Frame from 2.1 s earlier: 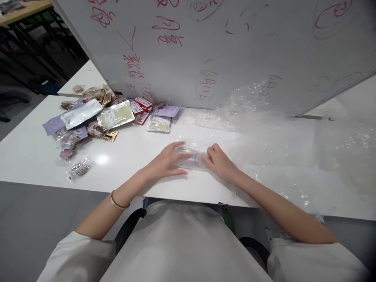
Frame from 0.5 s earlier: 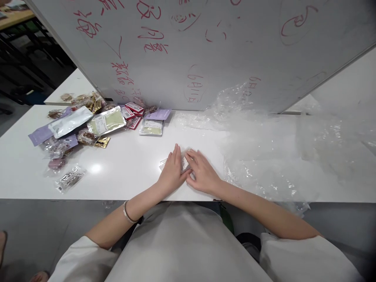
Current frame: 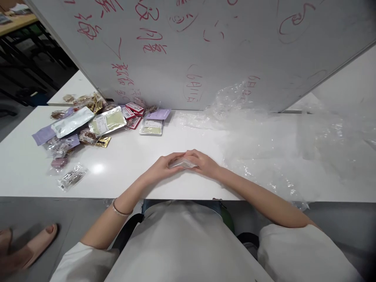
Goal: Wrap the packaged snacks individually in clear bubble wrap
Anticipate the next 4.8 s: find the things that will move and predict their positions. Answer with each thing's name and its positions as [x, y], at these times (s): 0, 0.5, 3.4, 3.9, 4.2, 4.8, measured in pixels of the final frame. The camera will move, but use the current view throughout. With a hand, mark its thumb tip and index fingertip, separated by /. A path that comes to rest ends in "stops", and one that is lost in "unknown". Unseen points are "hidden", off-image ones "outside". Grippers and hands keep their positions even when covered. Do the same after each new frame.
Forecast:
snack bundle in clear wrap: [184, 163] [186, 149] hidden hidden hidden hidden
clear plastic wrap sheet: hidden hidden [204, 161] [185, 175] [177, 182] [185, 149]
left hand: [183, 166]/[185, 153] [183, 157]/[174, 140] [177, 150]/[177, 147] [159, 168]/[167, 171] [146, 167]/[149, 175] [143, 113]/[146, 116]
right hand: [187, 167]/[181, 160] [188, 155]/[189, 148] [198, 172]/[192, 164] [211, 141]/[202, 141] [203, 142]/[194, 164] [209, 125]/[223, 103]

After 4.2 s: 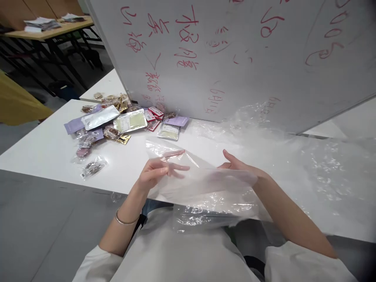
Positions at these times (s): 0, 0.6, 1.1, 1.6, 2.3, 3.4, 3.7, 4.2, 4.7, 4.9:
clear plastic wrap sheet: [203, 186] [201, 156] [207, 156] [206, 157] [206, 157] [206, 157] [207, 157] [204, 153] stops
brown snack in clear packet: [169, 117] [169, 117] [167, 110] [196, 152] [194, 166] [195, 171] [198, 178] [197, 170] stops
left hand: [170, 168]/[168, 176] [166, 117]/[167, 120] [172, 115]/[170, 114] [197, 152]/[198, 150] [197, 170]/[195, 164] [193, 183]/[204, 166] [193, 198]/[204, 174] [190, 162]/[183, 172] [185, 180]/[202, 171] [182, 173]/[194, 170]
right hand: [223, 152]/[210, 173] [226, 137]/[242, 118] [221, 152]/[225, 135] [205, 170]/[207, 152] [198, 201]/[200, 176] [214, 190]/[203, 188] [217, 190]/[208, 190] [213, 165]/[215, 171] [216, 176]/[207, 166] [219, 184]/[206, 174]

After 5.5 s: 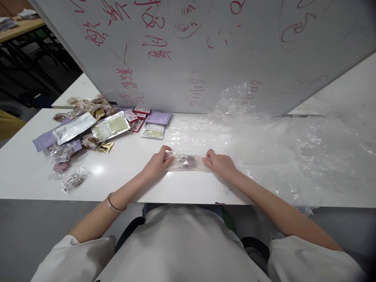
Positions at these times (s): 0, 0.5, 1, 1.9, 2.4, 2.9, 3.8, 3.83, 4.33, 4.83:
clear plastic wrap sheet: [190, 151] [191, 153] [188, 160] [189, 161] [190, 160] [180, 163] [183, 169] [183, 169] [187, 162] [191, 163]
left hand: [173, 156]/[172, 151] [170, 168]/[180, 161] [168, 157]/[168, 157] [178, 160]/[182, 152] [195, 172]/[198, 158] [198, 172]/[194, 161] [167, 186]/[182, 175] [167, 186]/[183, 174] [182, 161]/[178, 169] [192, 155]/[191, 152]
right hand: [204, 158]/[208, 160] [216, 177]/[201, 162] [207, 159]/[212, 164] [206, 156]/[209, 158] [209, 149]/[210, 154] [192, 156]/[183, 149] [188, 183]/[178, 166] [188, 182]/[178, 167] [193, 165]/[193, 167] [192, 168]/[189, 157]

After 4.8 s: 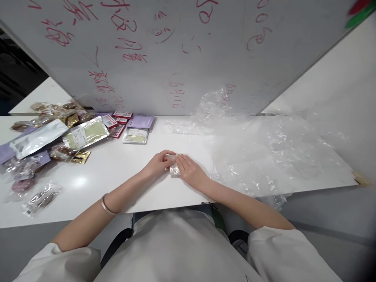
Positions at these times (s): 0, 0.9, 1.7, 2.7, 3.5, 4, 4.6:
clear plastic wrap sheet: [176, 167] [273, 105] hidden hidden hidden hidden hidden
clear plastic wrap sheet: hidden hidden hidden [175, 177] [176, 164] stops
reddish-brown snack in clear packet: [62, 153] [62, 153] [62, 153] [62, 153] [60, 155] [161, 179] [174, 179]
dark snack in clear packet: [41, 200] [41, 200] [41, 200] [41, 200] [41, 200] [41, 200] [49, 194]
left hand: [177, 158]/[176, 155] [179, 151]/[177, 148] [178, 157]/[177, 154] [156, 175]/[157, 176] [87, 154]/[79, 148] [160, 185]/[158, 159] [58, 195]/[56, 182]
right hand: [178, 171]/[175, 160] [271, 101]/[273, 102] unknown

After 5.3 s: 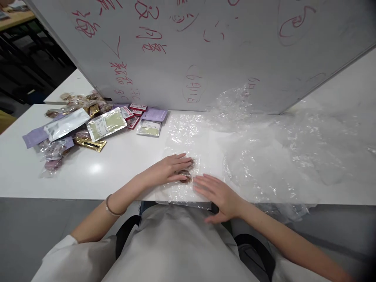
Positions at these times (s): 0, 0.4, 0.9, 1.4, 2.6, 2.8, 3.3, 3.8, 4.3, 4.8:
clear plastic wrap sheet: [188, 158] [188, 155] [191, 153] [191, 152] [189, 156] [188, 160] [193, 165] [194, 159] [193, 154] [195, 155]
reddish-brown snack in clear packet: [185, 177] [187, 177] [188, 165] [189, 170] hidden hidden hidden hidden hidden hidden
dark snack in clear packet: [186, 164] [190, 163] [190, 163] [189, 157] hidden hidden hidden hidden hidden hidden
left hand: [185, 179]/[194, 166] [170, 198]/[179, 184] [175, 154]/[171, 158] [190, 163]/[194, 153] [176, 148]/[176, 155] [177, 151]/[174, 152] [183, 186]/[192, 160] [176, 157]/[177, 159] [181, 146]/[181, 139] [186, 168]/[193, 148]
right hand: [200, 214]/[192, 186] [206, 182]/[202, 185] [203, 156]/[205, 162] [205, 156]/[205, 160] [199, 147]/[200, 149] [200, 150]/[200, 153] [207, 159]/[205, 157] [212, 167]/[205, 165] [211, 149]/[210, 148] [204, 169]/[197, 147]

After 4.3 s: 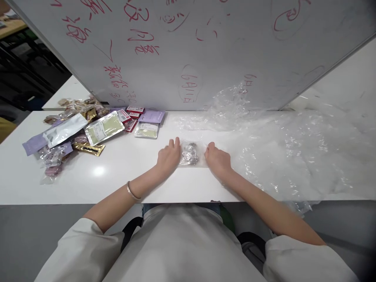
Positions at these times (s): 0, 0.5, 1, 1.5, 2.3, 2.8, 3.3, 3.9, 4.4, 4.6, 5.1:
clear plastic wrap sheet: [192, 155] [194, 156] [194, 156] [204, 156] [200, 159] [198, 161] [194, 167] [191, 159] [189, 156] [199, 150] [362, 93]
left hand: [179, 147]/[179, 140] [186, 169]/[192, 148] [189, 154]/[197, 143] [200, 159]/[204, 149] [199, 160]/[196, 156] [205, 178]/[198, 155] [184, 177]/[196, 163] [185, 158]/[190, 153] [181, 159]/[186, 152] [190, 143]/[189, 150] [180, 154]/[178, 149]
right hand: [210, 150]/[209, 148] [203, 170]/[196, 148] [186, 167]/[184, 151] [207, 150]/[207, 140] [205, 144]/[199, 144] [213, 146]/[205, 143] [207, 175]/[197, 164] [199, 160]/[203, 160] [201, 163]/[192, 155] [204, 154]/[203, 151] [367, 95]/outside

